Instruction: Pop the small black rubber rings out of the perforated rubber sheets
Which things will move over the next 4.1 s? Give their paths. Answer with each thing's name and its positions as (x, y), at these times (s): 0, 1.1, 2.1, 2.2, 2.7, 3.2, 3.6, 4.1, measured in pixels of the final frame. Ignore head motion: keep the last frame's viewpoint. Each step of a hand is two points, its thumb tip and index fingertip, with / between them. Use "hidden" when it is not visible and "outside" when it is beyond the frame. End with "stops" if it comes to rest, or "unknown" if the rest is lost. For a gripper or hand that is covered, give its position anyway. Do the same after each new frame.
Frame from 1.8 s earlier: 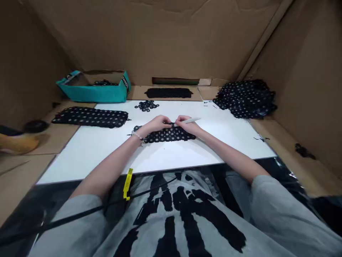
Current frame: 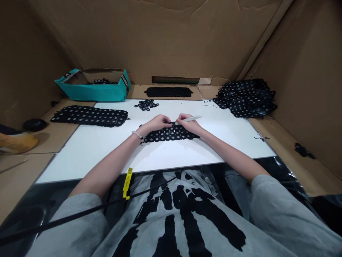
black perforated rubber sheet: (169, 133) (168, 132) (172, 132) (172, 132) (171, 133) (173, 134) (172, 133) (176, 132)

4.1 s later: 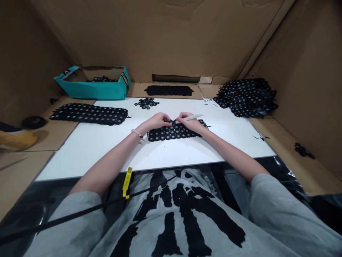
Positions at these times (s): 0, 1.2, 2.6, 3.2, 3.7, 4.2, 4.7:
black perforated rubber sheet: (176, 131) (176, 131) (177, 130) (178, 131) (179, 131) (178, 131) (183, 129)
left hand: (173, 125)/(171, 125) (172, 129)/(174, 118) (172, 125)/(169, 125) (172, 126)/(170, 127) (171, 129)/(172, 121) (171, 129)/(174, 121) (174, 124)/(171, 123)

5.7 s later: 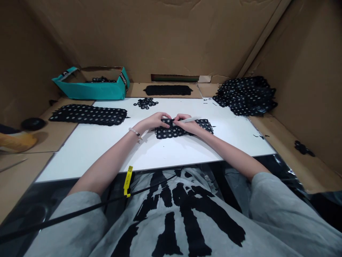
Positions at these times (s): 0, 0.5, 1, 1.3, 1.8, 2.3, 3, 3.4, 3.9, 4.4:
white pen-like tool: (187, 121) (187, 120) (190, 117) (188, 118) (186, 119) (187, 120) (185, 120) (183, 115) stops
left hand: (170, 127)/(171, 120) (170, 126)/(171, 119) (170, 124)/(170, 121) (171, 124)/(169, 124) (171, 125)/(169, 126) (170, 126)/(170, 119) (170, 126)/(161, 124) stops
right hand: (174, 122)/(176, 124) (175, 121)/(177, 124) (178, 120)/(180, 123) (174, 118)/(177, 121) (174, 119)/(176, 121) (174, 120)/(176, 123) (172, 122)/(174, 125) (171, 119)/(174, 122) (167, 115)/(170, 119) (167, 117)/(170, 120)

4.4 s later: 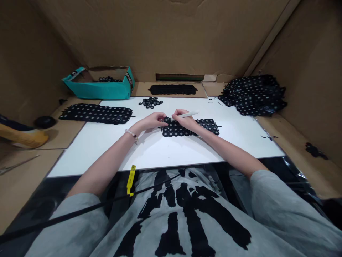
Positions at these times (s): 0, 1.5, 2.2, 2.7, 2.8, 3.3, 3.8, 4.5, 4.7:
white pen-like tool: (185, 116) (184, 117) (182, 120) (179, 121) (180, 120) (185, 117) (185, 118) (186, 114) (187, 114)
left hand: (169, 126)/(166, 122) (166, 128)/(158, 127) (165, 128)/(162, 126) (167, 126)/(167, 121) (167, 126)/(167, 120) (169, 126)/(166, 124) (169, 125)/(163, 124) (168, 124)/(164, 123) (172, 124)/(167, 121)

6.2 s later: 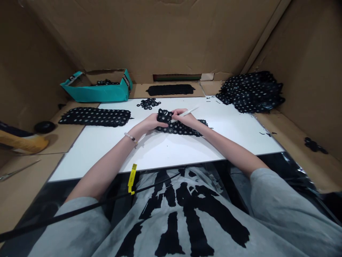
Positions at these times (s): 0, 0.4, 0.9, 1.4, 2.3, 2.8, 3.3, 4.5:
black perforated rubber sheet: (178, 126) (178, 127) (176, 126) (176, 125) (175, 127) (175, 125) (175, 125) (172, 125)
white pen-like tool: (185, 114) (181, 119) (184, 116) (185, 114) (182, 119) (184, 114) stops

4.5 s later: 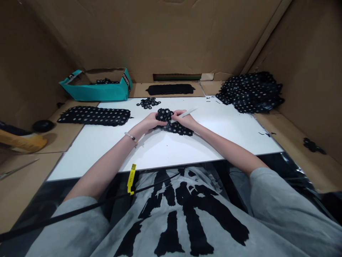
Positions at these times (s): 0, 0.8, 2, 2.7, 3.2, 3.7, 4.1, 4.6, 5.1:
black perforated rubber sheet: (172, 124) (172, 124) (170, 122) (168, 120) (158, 107) (167, 115) stops
white pen-like tool: (184, 115) (186, 112) (186, 113) (182, 118) (188, 112) (189, 110) (190, 111) (188, 112) (186, 113)
left hand: (169, 125)/(166, 120) (170, 126)/(167, 120) (170, 125)/(168, 118) (170, 124)/(167, 118) (165, 111)/(161, 104) (170, 116)/(169, 113) (170, 119)/(168, 113) stops
right hand: (171, 117)/(176, 120) (171, 114)/(175, 118) (171, 114)/(175, 118) (171, 117)/(175, 121) (174, 107)/(177, 111) (172, 108)/(178, 114) (173, 110)/(177, 115) stops

